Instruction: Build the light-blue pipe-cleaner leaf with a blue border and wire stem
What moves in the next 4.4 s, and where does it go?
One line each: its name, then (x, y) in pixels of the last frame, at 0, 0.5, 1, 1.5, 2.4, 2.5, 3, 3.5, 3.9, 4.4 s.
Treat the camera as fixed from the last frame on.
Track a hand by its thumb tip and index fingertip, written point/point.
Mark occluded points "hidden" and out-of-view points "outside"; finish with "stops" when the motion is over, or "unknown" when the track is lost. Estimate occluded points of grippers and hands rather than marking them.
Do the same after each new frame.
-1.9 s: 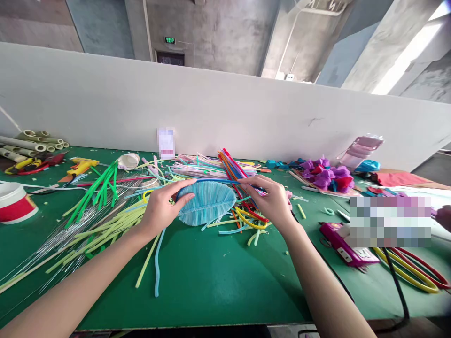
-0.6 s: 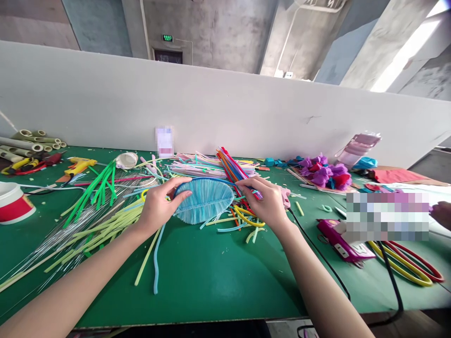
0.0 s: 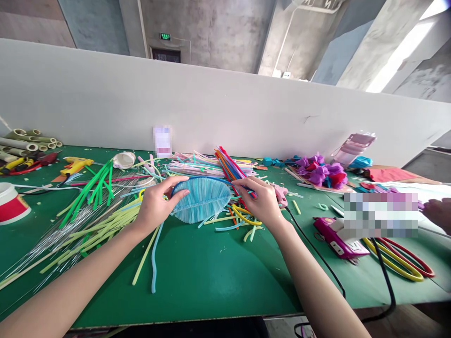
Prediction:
left hand: (189, 191)/(187, 181) (189, 190)/(186, 180) (186, 188)/(181, 178) (185, 188)/(182, 178) (186, 189)/(182, 179) (186, 189)/(182, 178) (186, 189)/(183, 175) (185, 188)/(183, 176) (185, 188)/(183, 174) (186, 189)/(181, 171)
right hand: (240, 186)/(232, 185) (238, 188)/(230, 186) (236, 190)/(230, 188) (234, 192)/(229, 190) (233, 194)/(230, 192) (233, 194)/(230, 192) (231, 195)/(229, 194) stops

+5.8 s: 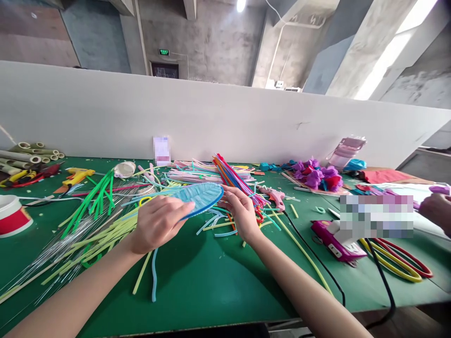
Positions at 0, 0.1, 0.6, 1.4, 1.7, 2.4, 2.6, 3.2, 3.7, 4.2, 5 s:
light-blue pipe-cleaner leaf: (193, 198) (194, 200) (194, 203) (195, 203) (206, 194) (196, 154) (196, 159) (193, 167) (199, 163) stops
dark-blue border pipe cleaner: (200, 211) (205, 217) (210, 226) (214, 227) (228, 210) (216, 124) (213, 129) (205, 135) (211, 130) stops
left hand: (187, 213)/(193, 208) (189, 219)/(198, 217) (198, 229)/(204, 228) (202, 230)/(213, 224) (210, 218)/(212, 191) (172, 101)/(171, 100) (170, 101)/(164, 104) (163, 97)/(156, 98) (164, 111)/(159, 110) (165, 127)/(160, 130) (169, 123)/(165, 124)
right hand: (227, 192)/(220, 189) (228, 191)/(220, 188) (230, 188)/(222, 189) (211, 205)/(219, 188) (221, 192)/(229, 170) (213, 143)/(216, 109) (211, 147)/(214, 113) (207, 155)/(204, 122) (211, 150)/(214, 118) (209, 150)/(212, 123) (209, 150)/(207, 124)

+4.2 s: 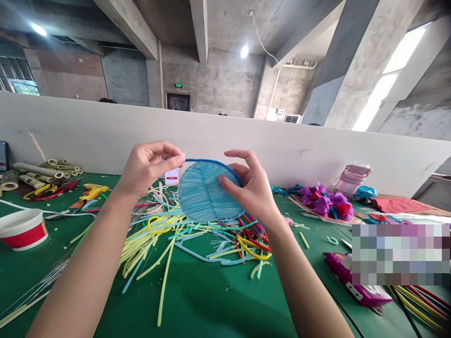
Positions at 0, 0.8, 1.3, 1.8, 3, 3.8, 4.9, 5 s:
dark-blue border pipe cleaner: (224, 164) (224, 163) (225, 159) (223, 164) (231, 157) (235, 162) (239, 165) (239, 165)
left hand: (186, 159)/(181, 161) (188, 155)/(185, 155) (193, 159)/(191, 159) (188, 152)/(189, 152) (195, 159)/(196, 156) (206, 161)/(203, 152) (209, 163)/(206, 154) (209, 164)/(206, 154)
right hand: (221, 179)/(225, 156) (221, 179)/(219, 156) (224, 176)/(221, 158) (220, 179)/(218, 157) (227, 172)/(231, 152) (229, 171)/(224, 155) (251, 149)/(230, 163) (243, 153)/(229, 163)

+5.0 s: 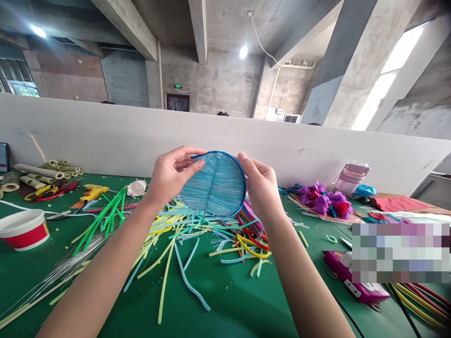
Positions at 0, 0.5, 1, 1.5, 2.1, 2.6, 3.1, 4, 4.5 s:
light-blue pipe-cleaner leaf: (213, 184) (210, 182) (204, 179) (206, 180) (207, 181) (203, 178) (201, 177) (192, 176) (191, 176)
dark-blue border pipe cleaner: (238, 164) (236, 163) (230, 161) (232, 163) (233, 163) (228, 160) (227, 160) (216, 160) (215, 161)
left hand: (209, 164)/(206, 154) (205, 161)/(203, 153) (198, 159)/(195, 151) (202, 159)/(199, 151) (202, 159)/(199, 151) (197, 158)/(193, 150) (194, 158)/(191, 149) (186, 157)/(182, 149) (185, 156)/(181, 149)
right hand: (241, 152)/(228, 162) (248, 149)/(226, 160) (240, 155)/(224, 158) (231, 161)/(227, 164) (232, 161)/(228, 166) (231, 162)/(224, 165) (230, 162)/(221, 169) (225, 168)/(218, 183) (212, 188)/(216, 195)

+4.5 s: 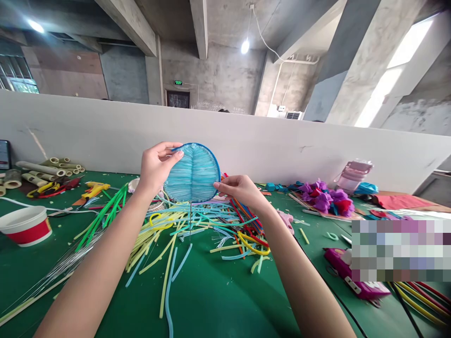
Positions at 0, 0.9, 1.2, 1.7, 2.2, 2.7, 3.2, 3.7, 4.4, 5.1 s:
right hand: (213, 185)/(217, 192) (222, 171)/(223, 172) (225, 169)/(223, 175) (221, 181)/(218, 182) (221, 193)/(221, 195) (226, 179)/(227, 183) (223, 186)/(224, 179) (220, 186)/(223, 187) (220, 183)/(231, 185) (225, 170)/(229, 182)

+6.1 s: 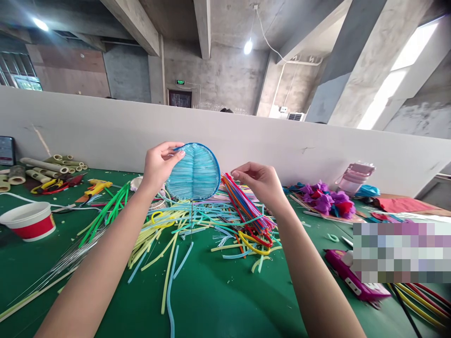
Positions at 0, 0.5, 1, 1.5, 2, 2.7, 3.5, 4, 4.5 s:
right hand: (232, 172)/(233, 176) (229, 172)/(229, 179) (229, 177)/(226, 173) (236, 176)/(233, 181) (230, 179)/(230, 177) (224, 187)/(239, 178) (229, 176)/(236, 175) (236, 169)/(231, 178) (232, 168)/(232, 177)

